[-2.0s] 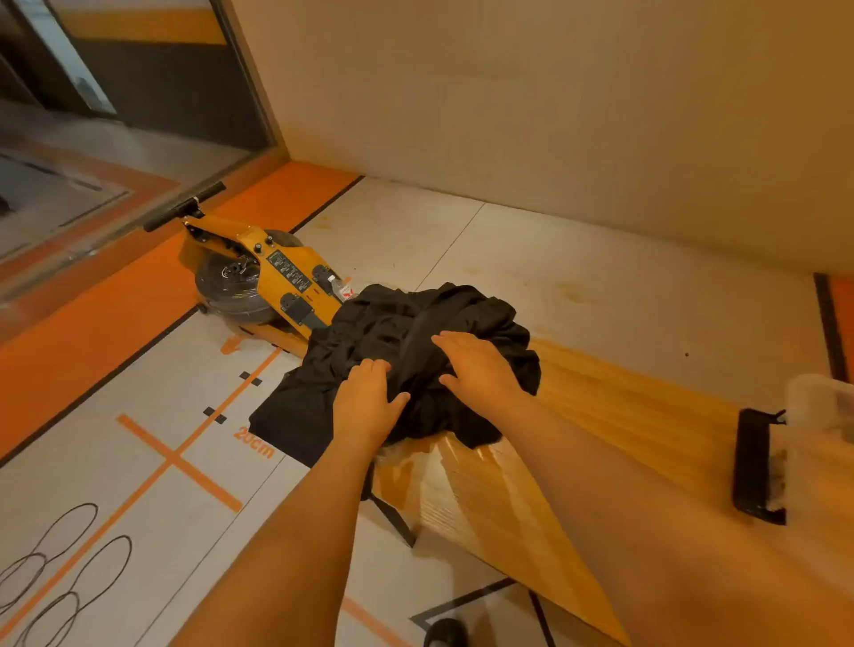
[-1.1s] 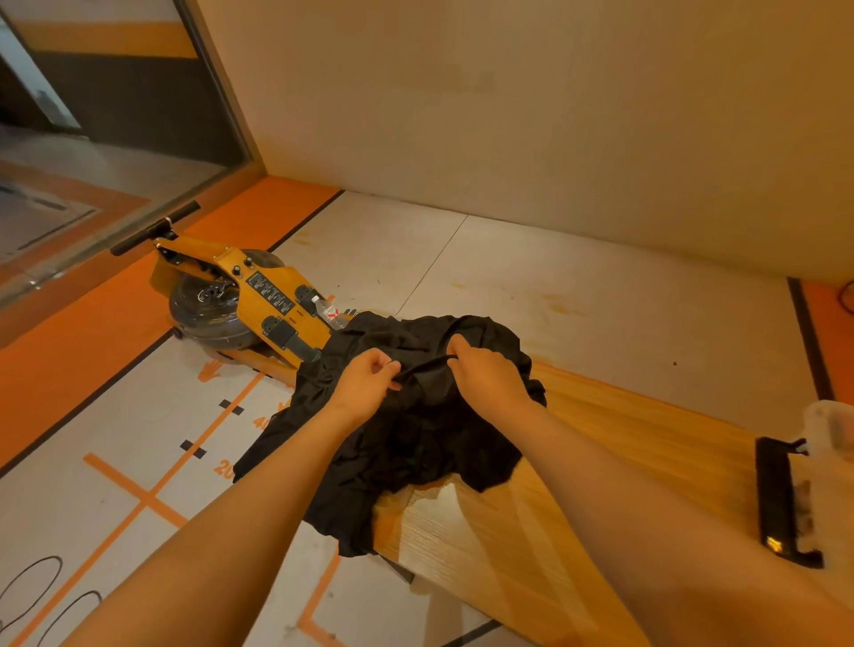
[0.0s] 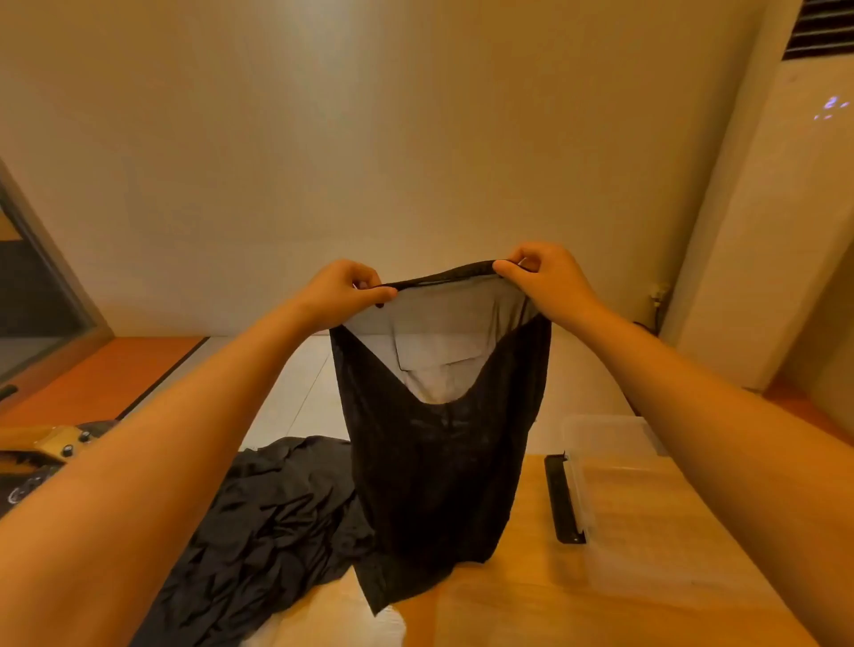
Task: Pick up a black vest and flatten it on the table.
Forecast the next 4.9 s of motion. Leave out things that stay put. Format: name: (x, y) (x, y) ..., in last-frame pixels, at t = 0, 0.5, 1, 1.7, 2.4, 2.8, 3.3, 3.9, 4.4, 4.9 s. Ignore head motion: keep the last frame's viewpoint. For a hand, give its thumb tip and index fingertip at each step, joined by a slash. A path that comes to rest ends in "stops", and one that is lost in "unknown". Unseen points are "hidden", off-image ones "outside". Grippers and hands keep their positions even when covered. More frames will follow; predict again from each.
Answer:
black sleeveless vest: (438, 447) (444, 407) (452, 524) (462, 537) (477, 560) (475, 560) (469, 562) (473, 572) (476, 461) (491, 464)
clear plastic bin with black latches: (647, 514) (647, 514) (647, 514) (647, 514) (731, 487) (752, 474) (768, 468) stops
left hand: (395, 289)/(383, 308) (396, 273)/(378, 288) (393, 469)/(379, 481) (433, 560)/(425, 562) (456, 560)/(451, 562) (438, 554)/(436, 558) (420, 564)/(389, 543) (396, 558)/(389, 554) (350, 399)/(358, 392) (372, 394)/(375, 390)
right hand: (494, 259)/(500, 271) (540, 207)/(540, 224) (517, 456)/(525, 468) (566, 555)/(569, 553) (625, 520)/(638, 518) (654, 511)/(665, 505) (566, 542)/(579, 496) (560, 535)/(559, 536) (618, 375)/(618, 382) (655, 376)/(647, 371)

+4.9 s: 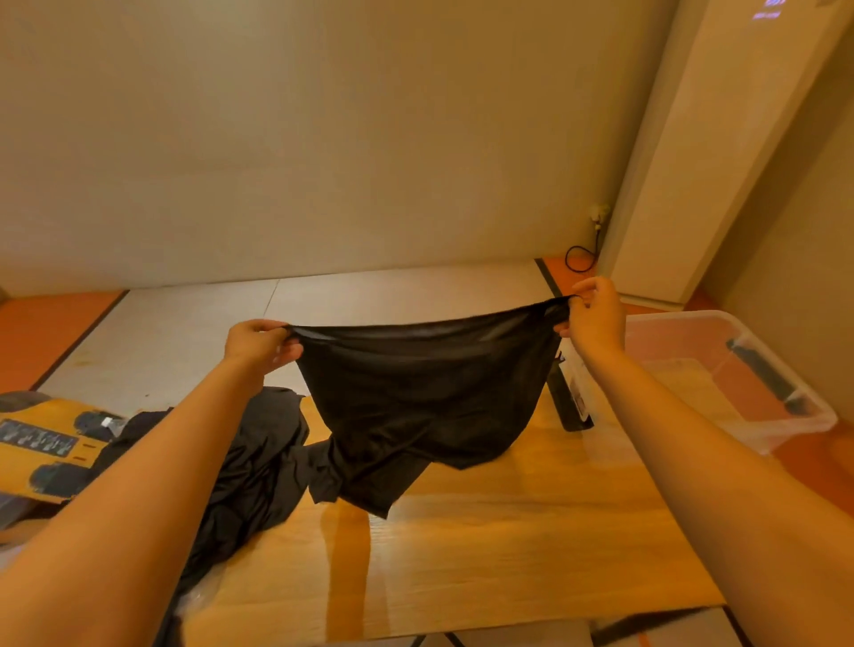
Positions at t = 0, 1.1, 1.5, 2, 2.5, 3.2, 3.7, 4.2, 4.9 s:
black sleeveless vest: (420, 398) (421, 261) (418, 419) (418, 477) (426, 492) (437, 402) (444, 413) (434, 345) (415, 257)
left hand: (288, 339)/(291, 334) (202, 156)/(190, 150) (264, 447)/(271, 439) (282, 578)/(285, 569) (284, 591)/(292, 584) (296, 421)/(302, 419) (317, 428)/(315, 419) (284, 321)/(289, 316) (262, 146)/(271, 141)
right hand: (580, 295)/(573, 290) (584, 132)/(605, 141) (563, 401)/(571, 409) (578, 540)/(576, 534) (587, 550)/(575, 537) (581, 351)/(581, 349) (606, 387)/(606, 383) (578, 310)/(571, 302) (554, 153)/(553, 149)

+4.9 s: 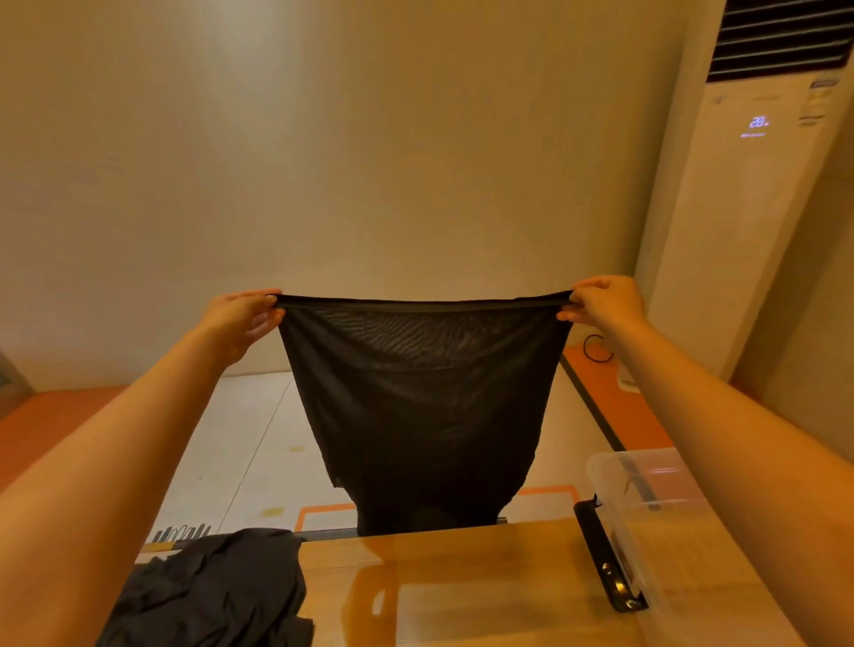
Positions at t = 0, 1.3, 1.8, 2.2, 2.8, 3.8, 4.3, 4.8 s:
black sleeveless vest: (427, 407) outside outside outside outside outside outside outside
left hand: (272, 299)/(281, 294) outside outside outside outside outside outside outside
right hand: (570, 296)/(569, 292) outside/(697, 637) outside outside outside outside outside outside/(620, 642)

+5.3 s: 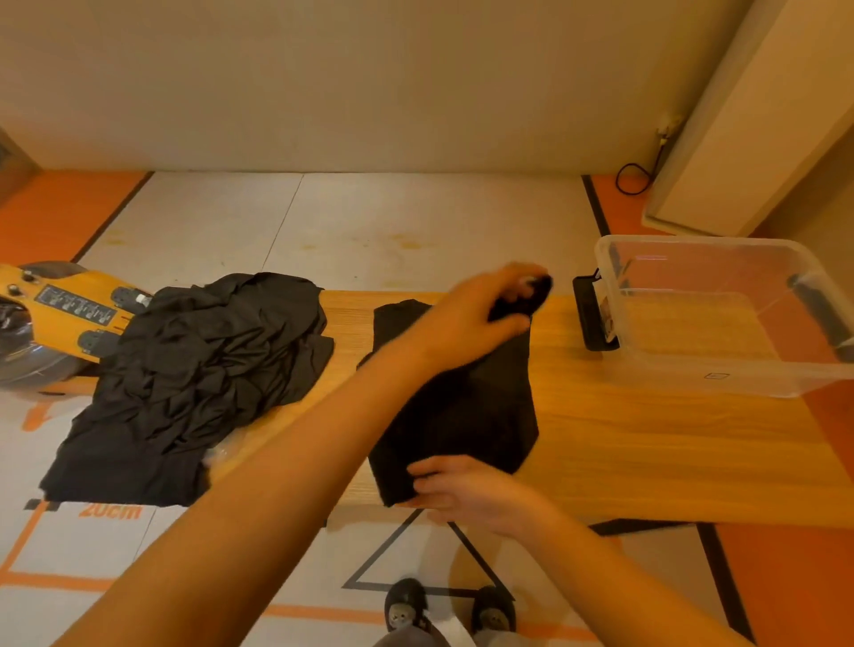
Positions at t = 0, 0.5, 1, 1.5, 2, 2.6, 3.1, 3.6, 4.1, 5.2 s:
black sleeveless vest: (460, 400) (450, 395) (452, 389) (456, 345) (466, 222) (430, 168) (454, 130) (474, 108) (469, 355) (468, 384)
left hand: (524, 316)/(542, 275) (407, 512)/(367, 484) (346, 458)/(355, 460) (326, 332)/(327, 324) (228, 119)/(265, 95) outside outside (247, 99)/(256, 80) (310, 400)/(318, 396) (284, 392)/(295, 401)
right hand: (413, 488)/(406, 473) (513, 392)/(522, 377) (538, 373)/(541, 380) (581, 245)/(583, 245) (701, 57)/(693, 61) outside outside (740, 39)/(739, 43) (635, 400)/(632, 394) (664, 399)/(642, 409)

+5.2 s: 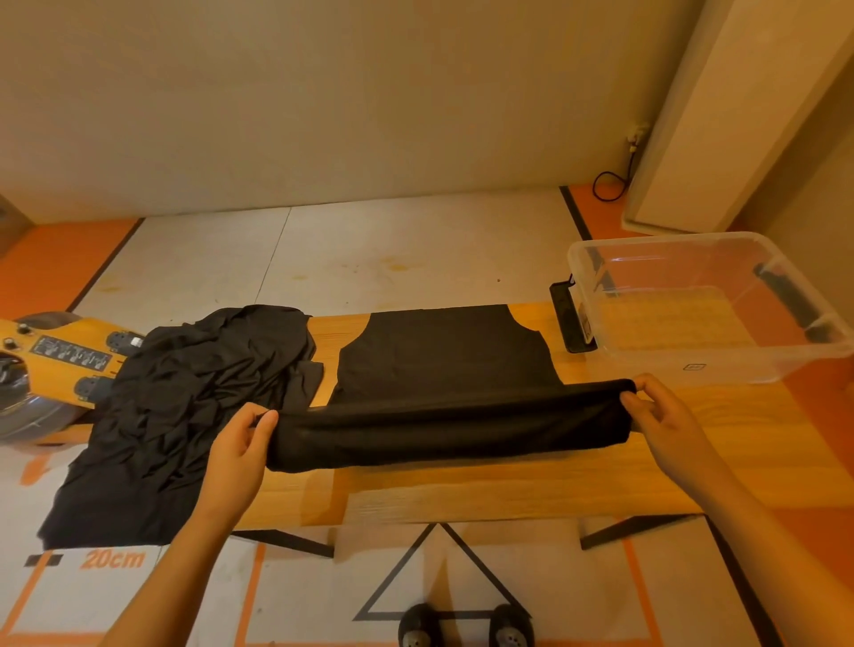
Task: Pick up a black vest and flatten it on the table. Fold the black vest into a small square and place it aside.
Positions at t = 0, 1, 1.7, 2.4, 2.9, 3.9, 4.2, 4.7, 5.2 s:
black sleeveless vest: (447, 394) (443, 439) (432, 420) (447, 380) (441, 377) (444, 413) (450, 439) (441, 417) (396, 388)
left hand: (271, 417)/(283, 425) (288, 449)/(292, 468) (299, 362)/(301, 379) (357, 294)/(354, 302) (390, 364)/(376, 336) (391, 516)/(374, 464) (320, 567)/(370, 490) (302, 460)/(318, 450) (212, 319)/(230, 310)
right hand: (627, 391)/(615, 404) (599, 447)/(586, 454) (594, 362)/(581, 370) (539, 288)/(540, 272) (479, 378)/(483, 352) (501, 521)/(521, 468) (569, 573)/(543, 499) (592, 466)/(583, 458) (596, 363)/(576, 368)

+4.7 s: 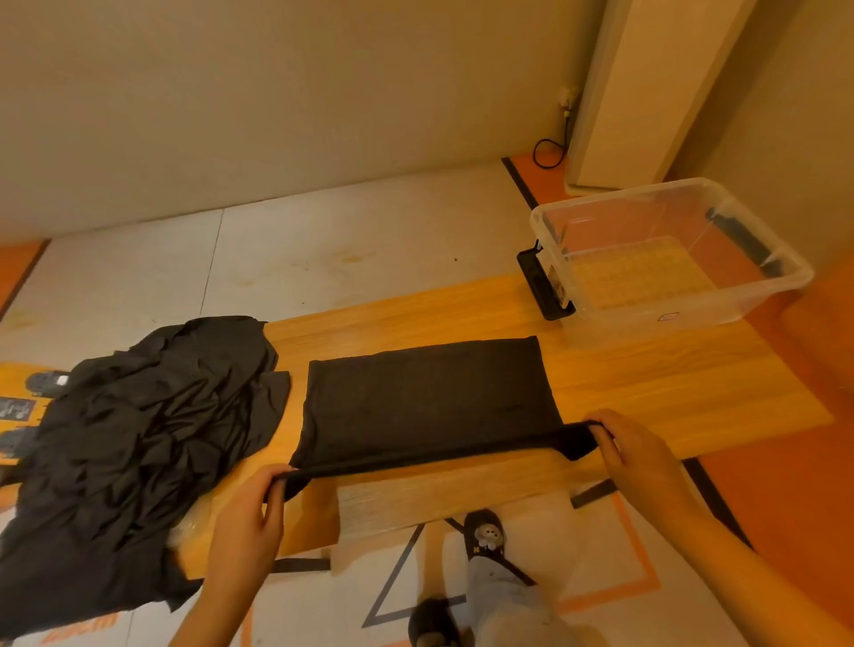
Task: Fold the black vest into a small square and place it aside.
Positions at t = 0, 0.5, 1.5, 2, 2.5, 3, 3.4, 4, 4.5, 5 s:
black sleeveless vest: (430, 407) (383, 386) (419, 417) (429, 411) (419, 399) (424, 386) (415, 392) (424, 405) (422, 408) (420, 428)
left hand: (283, 482)/(300, 468) (143, 340)/(164, 326) (376, 420)/(342, 401) (392, 393)/(367, 374) (383, 409)/(360, 396) (388, 410)/(367, 375) (395, 458)/(373, 428) (353, 569)/(379, 480) (352, 517)/(373, 479) (335, 532)/(345, 537)
right hand: (590, 431)/(580, 423) (596, 324)/(576, 332) (467, 430)/(457, 396) (473, 406)/(478, 399) (460, 397)/(460, 369) (465, 396)/(466, 365) (473, 413)/(471, 392) (519, 547)/(471, 451) (554, 567)/(509, 505) (540, 505)/(533, 503)

